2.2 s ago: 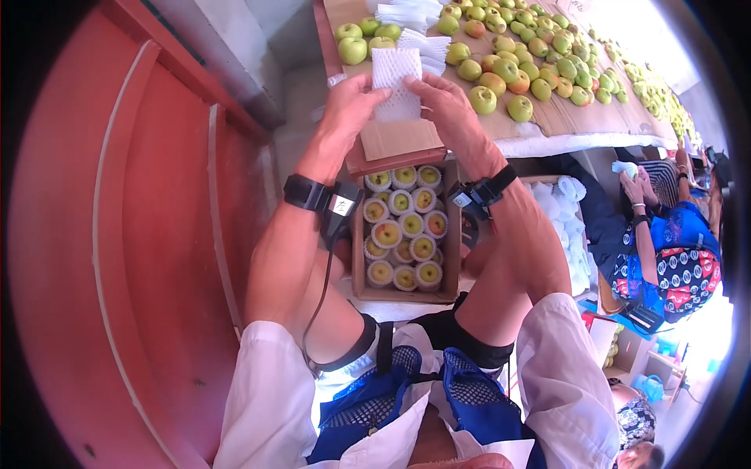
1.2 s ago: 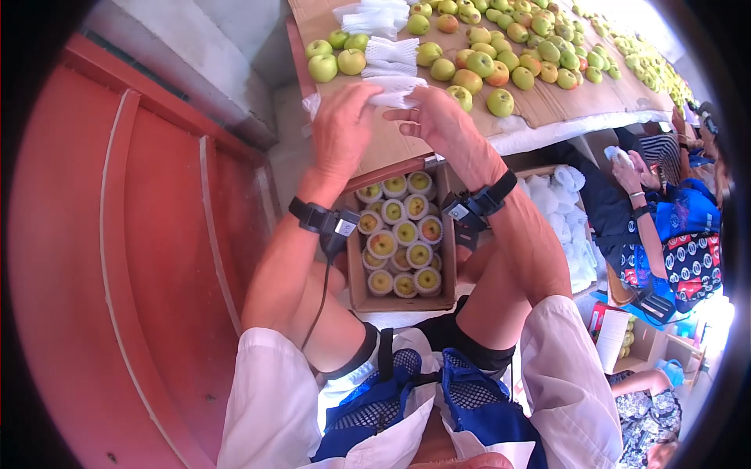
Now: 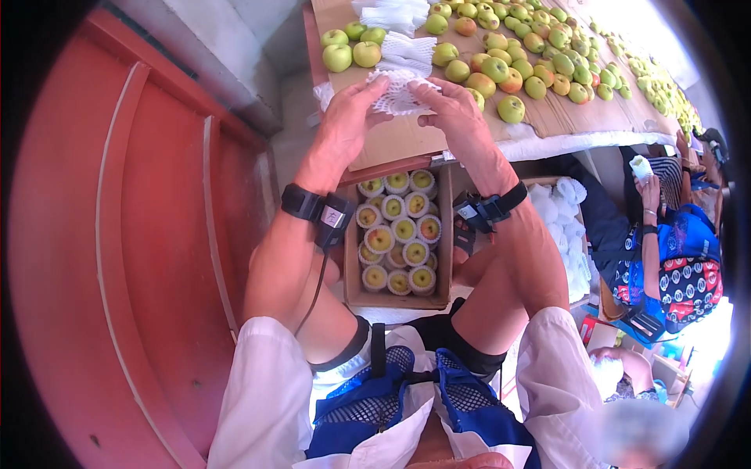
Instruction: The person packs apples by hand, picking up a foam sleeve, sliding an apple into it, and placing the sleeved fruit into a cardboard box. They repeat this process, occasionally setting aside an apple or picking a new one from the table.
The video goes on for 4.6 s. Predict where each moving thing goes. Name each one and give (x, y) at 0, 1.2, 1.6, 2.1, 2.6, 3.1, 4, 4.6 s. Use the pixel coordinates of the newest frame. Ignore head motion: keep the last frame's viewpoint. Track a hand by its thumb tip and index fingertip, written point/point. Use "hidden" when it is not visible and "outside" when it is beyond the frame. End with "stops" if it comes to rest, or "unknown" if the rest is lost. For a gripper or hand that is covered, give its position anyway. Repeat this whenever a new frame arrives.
white foam net sleeve: (400, 93) (387, 98) (388, 97) (390, 100) (375, 97) (346, 90) (373, 96) (393, 93)
left hand: (383, 82)/(394, 77) (360, 90)/(372, 83) (367, 93)/(376, 87) (363, 91)/(359, 83) (362, 97)/(360, 86) (340, 87)/(337, 69) (353, 92)/(351, 80) (343, 79)/(367, 78)
right hand: (416, 88)/(408, 86) (411, 79)/(395, 76) (410, 84)/(400, 89) (407, 82)/(401, 86) (389, 86)/(390, 84) (363, 118)/(371, 97) (395, 80)/(388, 78) (410, 77)/(402, 79)

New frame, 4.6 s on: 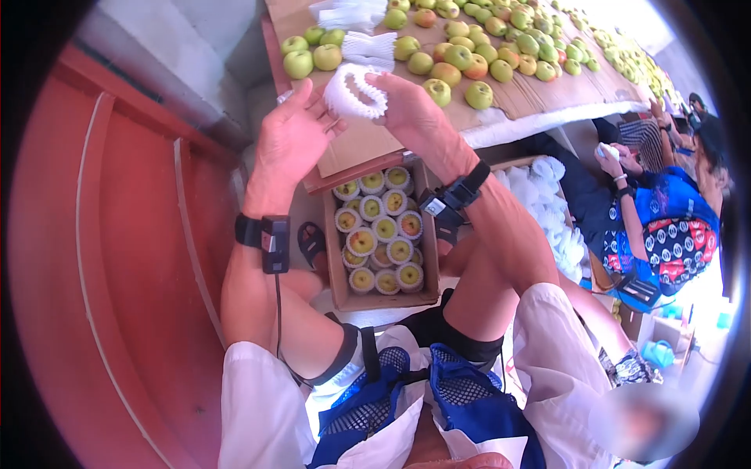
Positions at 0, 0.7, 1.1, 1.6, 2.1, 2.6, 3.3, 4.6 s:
white foam net sleeve: (356, 93) (327, 88) (311, 83) (300, 75) (300, 87) (286, 100) (311, 109) (346, 117)
green apple: (437, 93) (432, 94) (426, 91) (405, 80) (362, 122) (347, 129) stops
left hand: (303, 85)/(328, 81) (298, 84)/(315, 69) (283, 79)/(302, 63) (272, 74)/(291, 57) (271, 77)/(291, 57) (258, 93)/(276, 73) (280, 110)/(305, 92) (324, 104)/(332, 102)
right hand: (371, 74)/(364, 78) (426, 89)/(441, 68) (419, 91)/(433, 77) (426, 62)/(397, 71) (357, 122)/(371, 113) (343, 120)/(349, 109) (334, 84)/(315, 100) (354, 95)/(352, 101)

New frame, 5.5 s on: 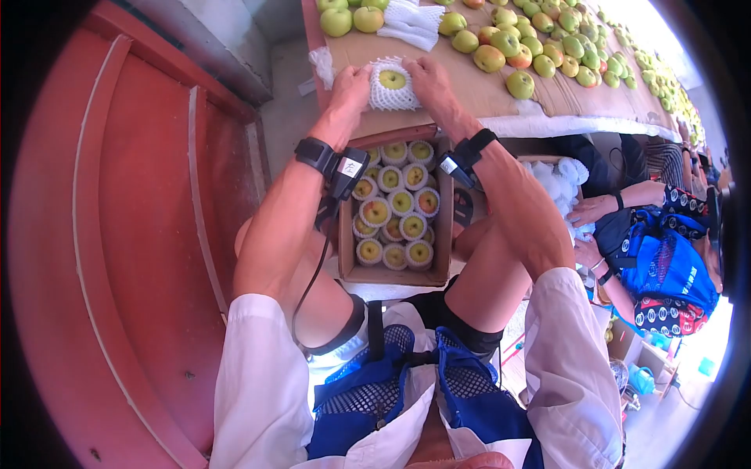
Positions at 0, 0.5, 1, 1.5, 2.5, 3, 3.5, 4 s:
white foam net sleeve: (393, 86) (394, 72) (397, 66) (400, 61) (400, 57) (402, 56) (405, 62) (397, 52)
green apple: (393, 82) (394, 67) (395, 62) (397, 57) (398, 53) (400, 52) (403, 60) (397, 49)
left hand: (369, 63)/(374, 73) (364, 51)/(372, 56) (367, 45)/(373, 54) (365, 39)/(371, 49) (390, 47)/(381, 43) (385, 40)/(400, 42) (400, 56)/(399, 43) (392, 46)/(397, 40)
right hand: (404, 59)/(408, 69) (411, 42)/(410, 50) (418, 32)/(414, 39) (424, 25)/(417, 31) (416, 16)/(412, 22) (421, 14)/(412, 20) (441, 15)/(417, 23) (445, 21)/(427, 26)

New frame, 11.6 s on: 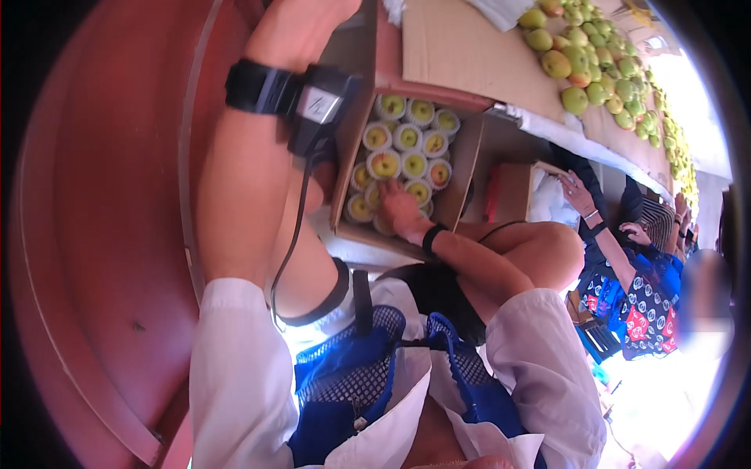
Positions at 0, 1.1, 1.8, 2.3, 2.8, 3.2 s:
white foam net sleeve: hidden outside outside (517, 16) (498, 4) (534, 12)
left hand: outside outside outside (503, 9)/(498, 3) (486, 0)/outside (503, 2)/outside
right hand: (382, 207)/(381, 186) (500, 36)/(498, 24) (522, 28)/(512, 19) (529, 26)/(515, 24) (547, 18)/(524, 22) (542, 24)/(523, 15)

